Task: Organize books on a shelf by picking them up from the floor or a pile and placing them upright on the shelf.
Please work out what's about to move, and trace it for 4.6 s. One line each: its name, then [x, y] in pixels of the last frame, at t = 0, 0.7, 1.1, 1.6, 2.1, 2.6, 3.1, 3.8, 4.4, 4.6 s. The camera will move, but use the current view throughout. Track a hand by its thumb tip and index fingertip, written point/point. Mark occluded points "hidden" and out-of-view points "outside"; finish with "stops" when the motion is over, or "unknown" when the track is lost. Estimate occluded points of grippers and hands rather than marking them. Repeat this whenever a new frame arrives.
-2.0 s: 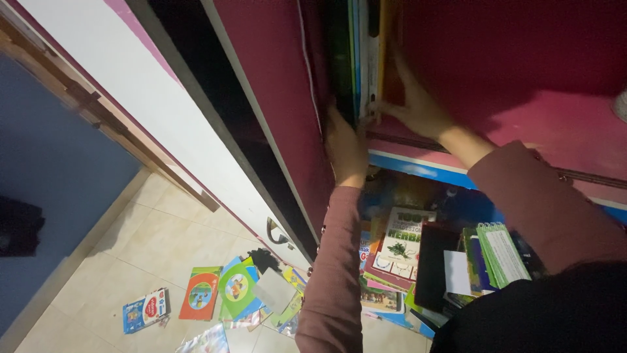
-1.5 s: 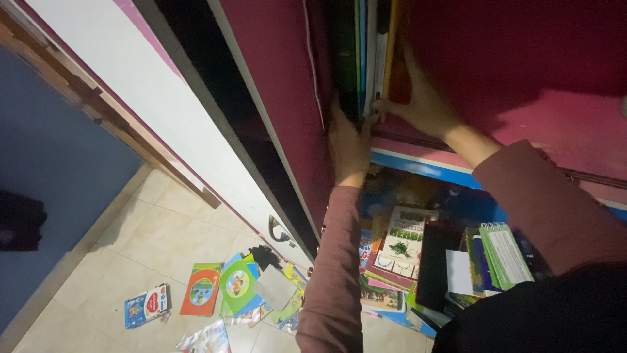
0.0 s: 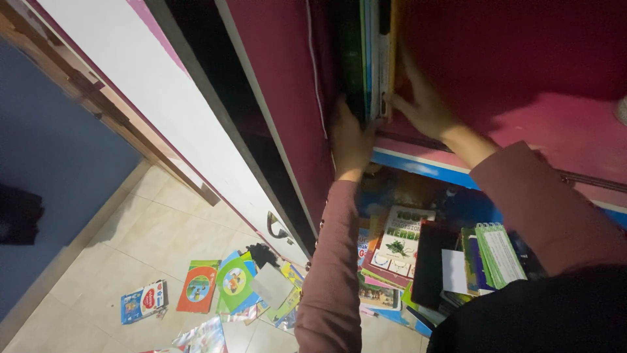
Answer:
yellow book with ornate cover: hidden hidden hidden hidden hidden [352, 235] [352, 235] [348, 233] [328, 247] [321, 250]
thin yellow-orange book: [394, 49] [398, 50] [399, 51] [395, 61] [380, 108] stops
bunch of green, blue and white books: [370, 57] [372, 58] [373, 59] [372, 65] [362, 107] stops
left hand: [381, 119]/[342, 91] [389, 119]/[342, 92] [392, 119]/[342, 91] [384, 125]/[340, 93] [357, 177]/[347, 159] [335, 254]/[325, 242] [332, 263]/[329, 255] [334, 257]/[332, 252] [313, 256]/[310, 243] [303, 260]/[300, 240]
right hand: [384, 99]/[404, 46] [386, 95]/[415, 40] [386, 94]/[417, 36] [389, 94]/[430, 32] [408, 149]/[418, 119] [374, 245]/[372, 239] [346, 267]/[338, 256] [334, 253]/[330, 241] [344, 269]/[340, 247] [344, 262]/[344, 246]

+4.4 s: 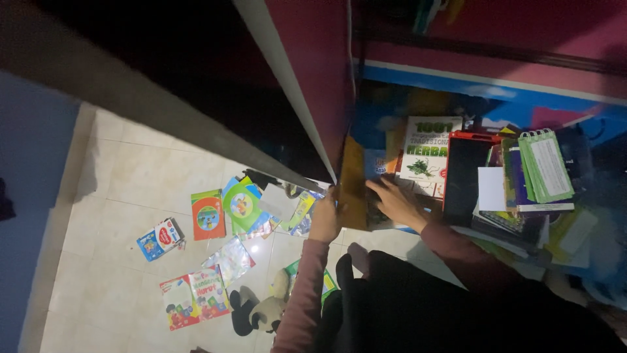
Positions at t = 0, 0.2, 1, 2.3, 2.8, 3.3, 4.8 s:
yellow book with ornate cover: [354, 184] [351, 193] [404, 185] outside outside outside outside
left hand: [345, 204]/[338, 189] [341, 216]/[330, 194] [426, 265]/[425, 235] outside [538, 65]/outside [494, 17]/outside [482, 16]/outside
right hand: [377, 204]/[366, 182] [377, 198]/[371, 180] [416, 220]/[413, 211] outside outside [519, 12]/outside [496, 17]/outside

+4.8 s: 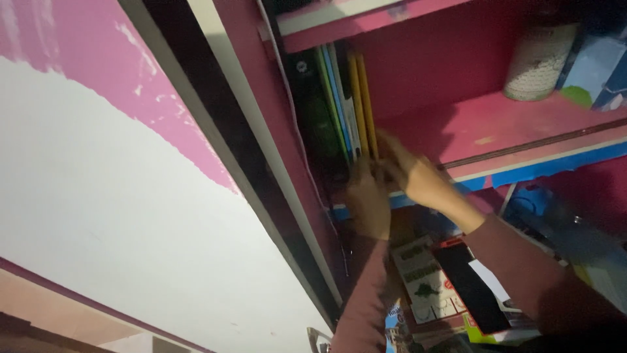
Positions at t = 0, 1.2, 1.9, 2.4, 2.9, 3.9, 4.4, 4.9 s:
yellow book with ornate cover: [367, 106] [366, 114] [377, 196] stops
blue Surat Anak Gaza book: hidden hidden hidden [381, 318] [388, 323] [376, 343] [375, 346] outside
left hand: [377, 167]/[372, 160] [374, 176]/[372, 170] [396, 262]/[391, 263] [385, 324]/[377, 310] [392, 347]/[379, 345] outside outside outside
right hand: [386, 165]/[384, 129] [382, 168]/[380, 136] [451, 246]/[448, 230] [445, 315]/[438, 299] [428, 349]/[425, 339] outside outside outside

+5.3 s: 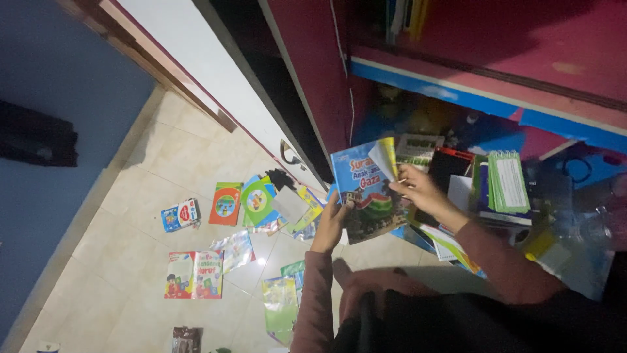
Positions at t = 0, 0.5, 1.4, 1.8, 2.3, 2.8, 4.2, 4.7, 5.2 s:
blue Surat Anak Gaza book: [369, 190] [385, 171] [474, 35] outside outside outside outside outside outside
left hand: [351, 203]/[346, 184] [357, 207]/[350, 188] [430, 131]/[422, 108] [459, 63]/[451, 42] [445, 11]/outside outside outside [414, 9]/outside [418, 13]/[407, 2]
right hand: [392, 184]/[400, 166] [414, 168]/[419, 163] [512, 36]/[504, 12] outside outside outside outside outside outside

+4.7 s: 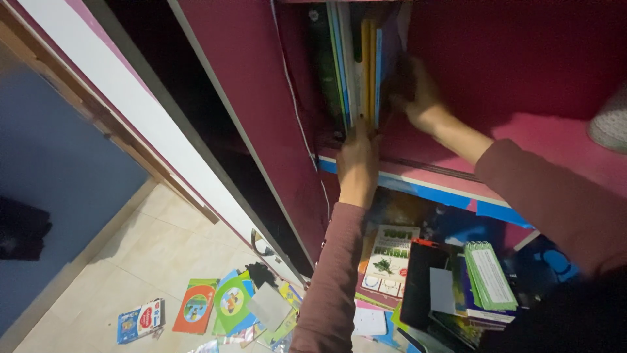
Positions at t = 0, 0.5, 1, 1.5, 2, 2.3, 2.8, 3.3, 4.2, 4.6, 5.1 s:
yellow book with ornate cover: [372, 71] [372, 71] [372, 71] [370, 84] [364, 86] [366, 89] [369, 94] [356, 83] [345, 86] stops
blue Surat Anak Gaza book: [388, 69] [390, 68] [392, 71] [384, 78] [380, 77] [380, 77] [386, 81] [372, 74] [364, 77] [369, 74] [368, 79]
thin yellow-orange book: [365, 71] [365, 71] [365, 71] [364, 84] [358, 86] [359, 88] [363, 93] [350, 83] [337, 86] [345, 84] [343, 89]
left hand: [376, 136]/[364, 122] [378, 140]/[368, 131] [368, 153]/[360, 145] [361, 165]/[349, 165] [350, 169]/[342, 164] [346, 171]/[338, 168] [340, 172]/[332, 170] [330, 183]/[320, 177] [330, 190]/[323, 188] stops
right hand: [390, 97]/[404, 53] [396, 100]/[415, 53] [400, 106]/[418, 62] [359, 139]/[398, 76] [365, 140]/[384, 84] [362, 141]/[387, 85] [355, 139]/[391, 79] [348, 131]/[353, 115] [340, 137]/[376, 70] [345, 135]/[376, 73] [349, 129]/[383, 65]

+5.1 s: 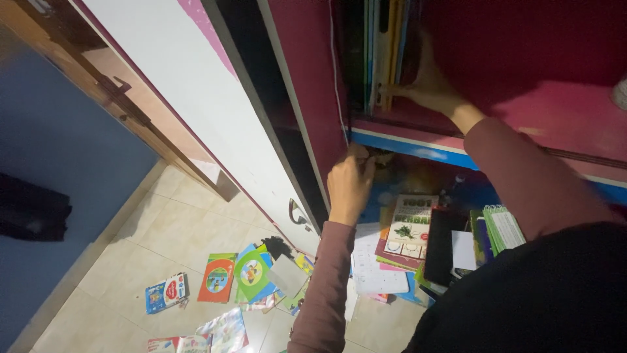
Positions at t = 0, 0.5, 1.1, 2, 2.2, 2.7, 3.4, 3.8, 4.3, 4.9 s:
yellow book with ornate cover: [396, 47] [398, 47] [397, 56] [406, 47] [410, 45] [404, 49] [410, 50] [419, 51] [408, 52] [417, 56]
blue Surat Anak Gaza book: [405, 42] [406, 42] [405, 51] [413, 44] [418, 42] [413, 45] [418, 48] [427, 49] [416, 44] [425, 47]
thin yellow-orange book: [390, 49] [391, 49] [391, 56] [400, 48] [404, 45] [399, 49] [402, 51] [401, 57] [401, 52] [411, 57]
left hand: [371, 159]/[362, 157] [377, 151]/[369, 145] [387, 145]/[376, 135] [397, 98]/[353, 90] [387, 109]/[355, 91] [385, 102]/[363, 93] [404, 124]/[365, 100] [407, 166]/[374, 140] [407, 176]/[382, 152] [408, 176]/[387, 157]
right hand: [383, 96]/[419, 26] [382, 93]/[419, 29] [385, 95]/[420, 26] [391, 95]/[424, 30] [393, 90]/[418, 35] [390, 91]/[410, 42] [394, 99]/[427, 40] [400, 101]/[439, 39] [386, 107]/[420, 43] [399, 112]/[432, 48]

